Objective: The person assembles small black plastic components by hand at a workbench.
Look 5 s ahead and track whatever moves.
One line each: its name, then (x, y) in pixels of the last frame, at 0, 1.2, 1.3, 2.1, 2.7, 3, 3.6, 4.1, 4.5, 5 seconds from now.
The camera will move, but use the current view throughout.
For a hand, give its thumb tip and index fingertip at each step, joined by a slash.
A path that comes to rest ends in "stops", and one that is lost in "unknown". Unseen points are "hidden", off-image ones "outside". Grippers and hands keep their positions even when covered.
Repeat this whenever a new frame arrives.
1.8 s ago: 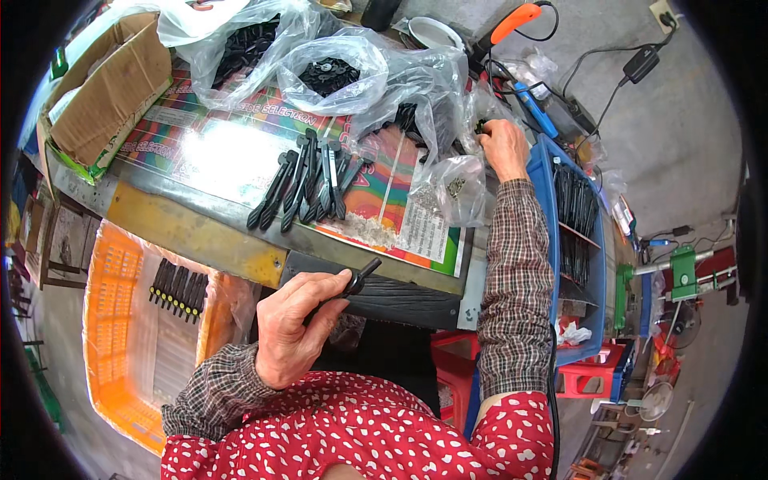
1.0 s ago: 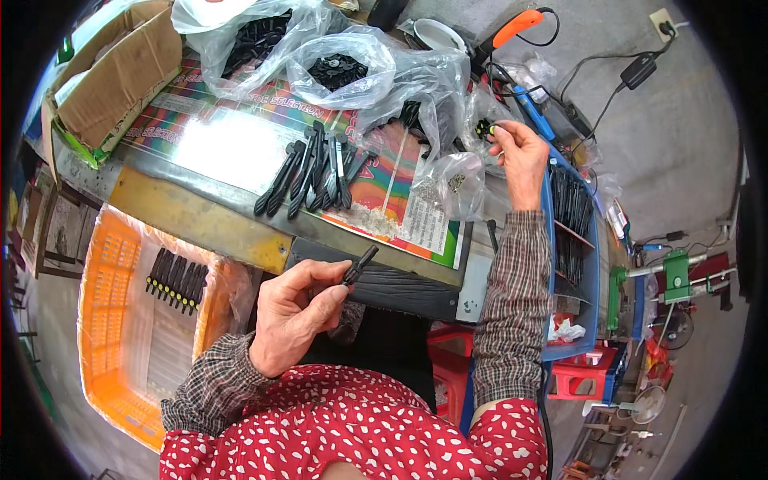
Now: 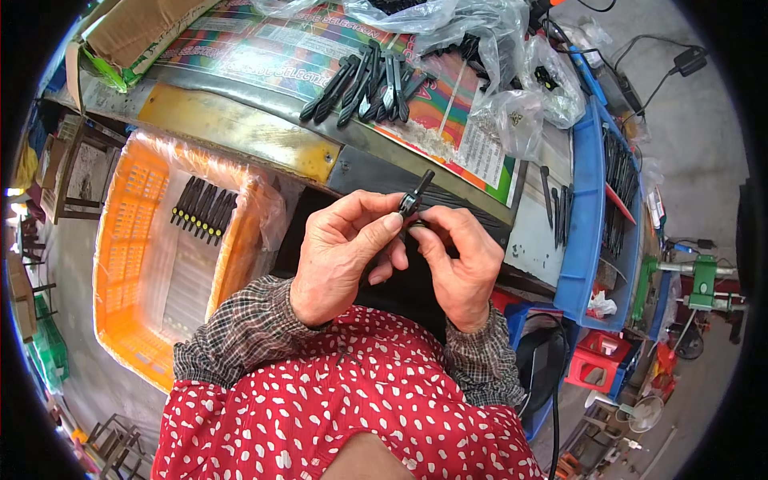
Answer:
black plastic compass-like assembly: (408, 205) (410, 212) (413, 215) (433, 227) (432, 227) (430, 222) (427, 221) (427, 227) stops
small black cap with yellow dot: (416, 223) (415, 229) (424, 229) (443, 232) (440, 231) (439, 227) (434, 225) (436, 231) stops
left hand: (394, 219)/(405, 204) (396, 224)/(405, 211) (396, 225)/(405, 211) (416, 243)/(424, 220) (413, 243)/(421, 221) (412, 243)/(418, 219) (412, 240)/(419, 219) (413, 244)/(421, 222) stops
right hand: (419, 233)/(428, 211) (416, 237)/(428, 213) (421, 238)/(436, 214) (432, 243)/(452, 216) (433, 239)/(447, 217) (433, 235)/(448, 214) (429, 226)/(439, 220) (435, 225)/(449, 214) (437, 240)/(457, 222) (432, 234)/(447, 225)

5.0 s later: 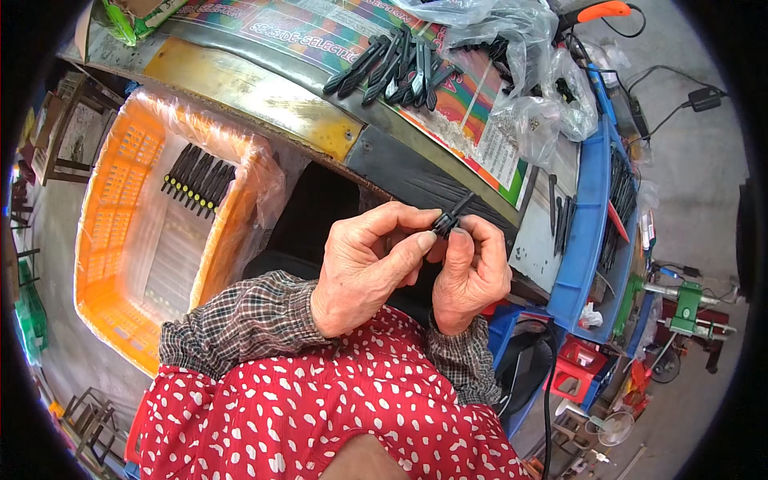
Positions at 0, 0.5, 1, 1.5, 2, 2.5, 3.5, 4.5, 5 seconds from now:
black plastic compass-like assembly: (444, 223) (449, 227) (447, 225) (442, 231) (443, 246) (444, 255) (446, 262) (436, 267) (436, 267)
small black cap with yellow dot: (451, 228) (456, 233) (452, 236) (446, 245) (449, 256) (450, 265) (450, 271) (440, 277) (440, 277)
left hand: (427, 240)/(437, 220) (431, 242)/(442, 224) (432, 236)/(444, 221) (425, 241)/(437, 230) (424, 255)/(439, 242) (422, 266)/(438, 246) (425, 271)/(443, 250) (410, 277)/(430, 259) (408, 277)/(428, 260)
right hand: (447, 228)/(462, 220) (474, 218)/(484, 207) (462, 233)/(483, 207) (428, 249)/(455, 235) (443, 259)/(461, 245) (443, 268)/(465, 253) (442, 271)/(463, 260) (437, 279)/(458, 267) (435, 279)/(457, 265)

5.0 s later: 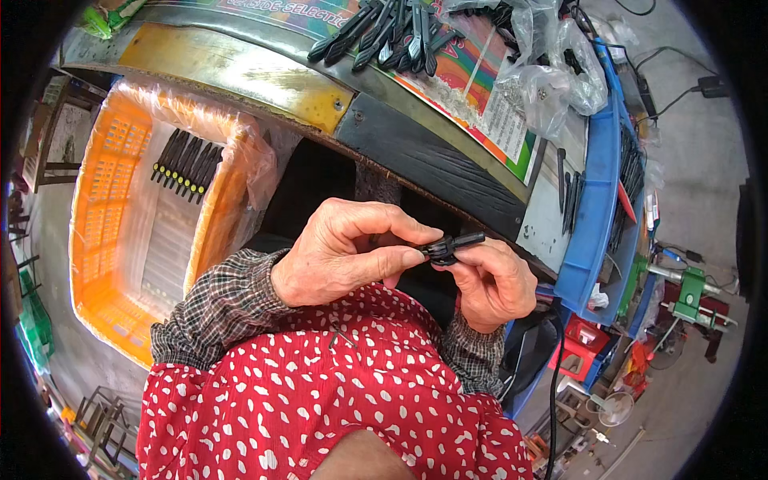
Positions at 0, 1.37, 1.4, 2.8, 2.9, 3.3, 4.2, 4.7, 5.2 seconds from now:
black plastic compass-like assembly: (439, 250) (429, 239) (427, 240) (422, 221) (421, 220) (423, 219) (431, 223) (425, 222) (424, 224)
small black cap with yellow dot: (444, 260) (433, 247) (432, 247) (427, 229) (427, 227) (429, 226) (436, 230) (430, 230) (429, 230)
left hand: (408, 261)/(431, 242) (394, 243)/(418, 227) (394, 242)/(418, 225) (403, 234)/(417, 217) (403, 234)/(417, 217) (404, 234)/(418, 216) (410, 237)/(423, 217) (405, 240)/(419, 217) (402, 241)/(417, 218)
right hand: (439, 262)/(463, 247) (441, 257)/(455, 237) (441, 257)/(453, 235) (420, 235)/(446, 221) (419, 233)/(445, 220) (416, 231)/(441, 219) (430, 235)/(476, 175) (450, 230)/(497, 173) (412, 239)/(442, 218)

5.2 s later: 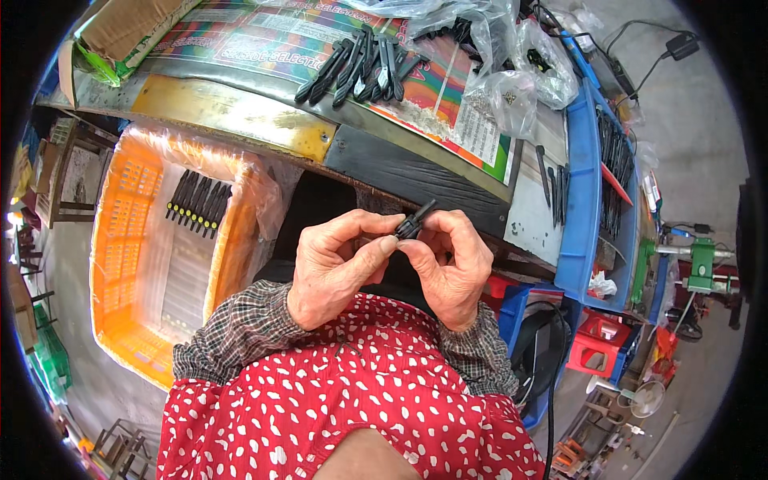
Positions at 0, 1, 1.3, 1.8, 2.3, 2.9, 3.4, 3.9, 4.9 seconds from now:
black plastic compass-like assembly: (408, 228) (409, 221) (408, 219) (401, 219) (412, 220) (392, 216) (369, 205) (310, 192) (288, 252)
small black cap with yellow dot: (413, 233) hidden hidden hidden hidden hidden hidden (304, 182) hidden
left hand: (390, 245)/(401, 224) (389, 241)/(403, 221) (391, 241)/(403, 220) (385, 237)/(395, 219) (392, 239)/(404, 219) (368, 233)/(378, 215) (347, 227)/(352, 190) (299, 200)/(302, 166) (246, 259)/(253, 233)
right hand: (399, 243)/(425, 222) (397, 229)/(419, 221) (400, 223)/(414, 223) (389, 231)/(414, 216) (407, 220)/(416, 223) (378, 219)/(400, 215) (363, 225)/(379, 204) (321, 248)/(326, 226) (312, 266)/(314, 262)

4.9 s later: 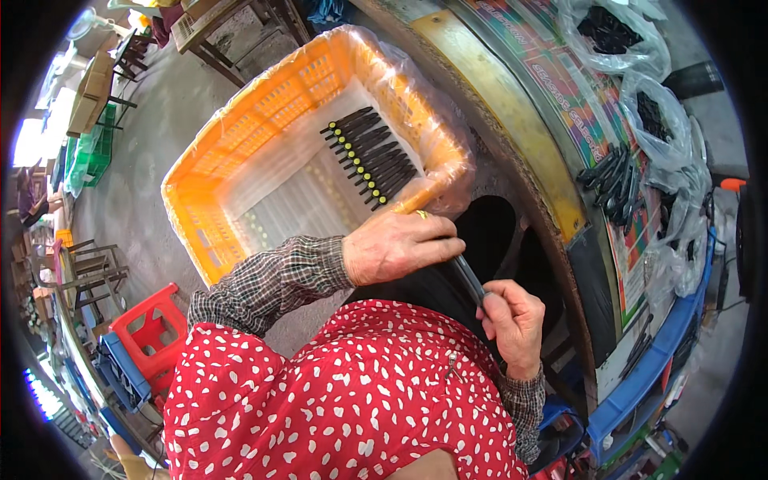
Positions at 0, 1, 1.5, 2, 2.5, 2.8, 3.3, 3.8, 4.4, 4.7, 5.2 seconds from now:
black plastic compass-like assembly: (466, 275) (341, 113) (350, 115) stops
thick black plastic leg with round head: (596, 167) (596, 167) (596, 167) (596, 167) (596, 167) (604, 150) (603, 136) (622, 132) (639, 113) (644, 107) (675, 151)
thin black plastic leg with round head: (641, 337) (641, 337) (641, 337) (641, 337) (641, 337) (641, 337) (639, 330) (640, 334) (640, 324) (634, 328) (629, 325)
left hand: (429, 255)/(457, 242) (330, 120)/(324, 117) (330, 123)/(331, 112) (520, 111)/(533, 98) (593, 150)/(595, 138) (585, 144)/(589, 132) (578, 123)/(582, 117) (600, 123)/(600, 116) (635, 105)/(643, 101) (636, 108)/(639, 101) (662, 152)/(663, 143)
right hand: (482, 304)/(481, 300) (576, 296)/(575, 290) (565, 298)/(569, 291) (575, 320)/(579, 315) (580, 337)/(586, 332) (625, 343)/(629, 342) (638, 338)/(639, 340) (638, 341)/(643, 338) (633, 325)/(642, 329) (627, 322)/(637, 327) (617, 329)/(631, 317)

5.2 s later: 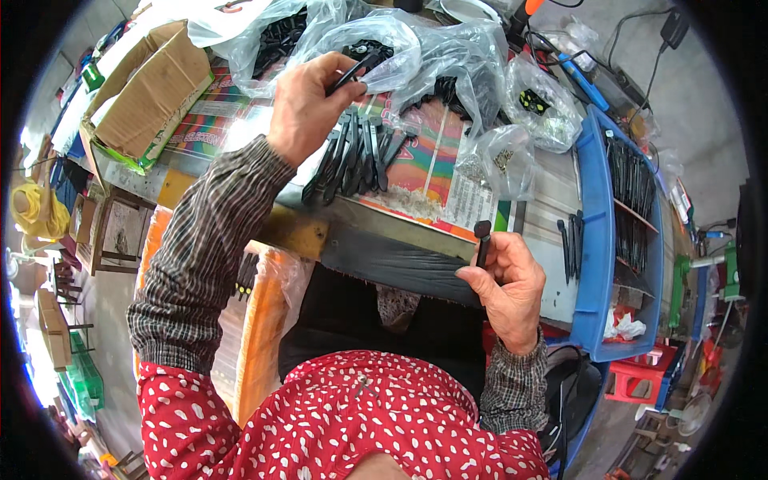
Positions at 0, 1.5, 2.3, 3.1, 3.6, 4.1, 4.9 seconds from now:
thick black plastic leg with round head: (344, 78) (363, 281) (362, 280) (342, 276) (377, 318) (382, 316) (382, 311)
thin black plastic leg with round head: (482, 252) (401, 328) (393, 328) (393, 323) (392, 321) (390, 323) (381, 327)
left hand: (360, 85)/(359, 76) (381, 294)/(388, 285) (377, 289)/(384, 279) (346, 286)/(354, 275) (370, 320)/(371, 309) (379, 319)/(382, 312) (379, 314)/(382, 311)
right hand: (461, 271)/(477, 244) (385, 334)/(398, 313) (382, 325)/(386, 309) (384, 323)/(388, 294) (384, 326)/(394, 286) (381, 329)/(391, 287) (377, 327)/(388, 284)

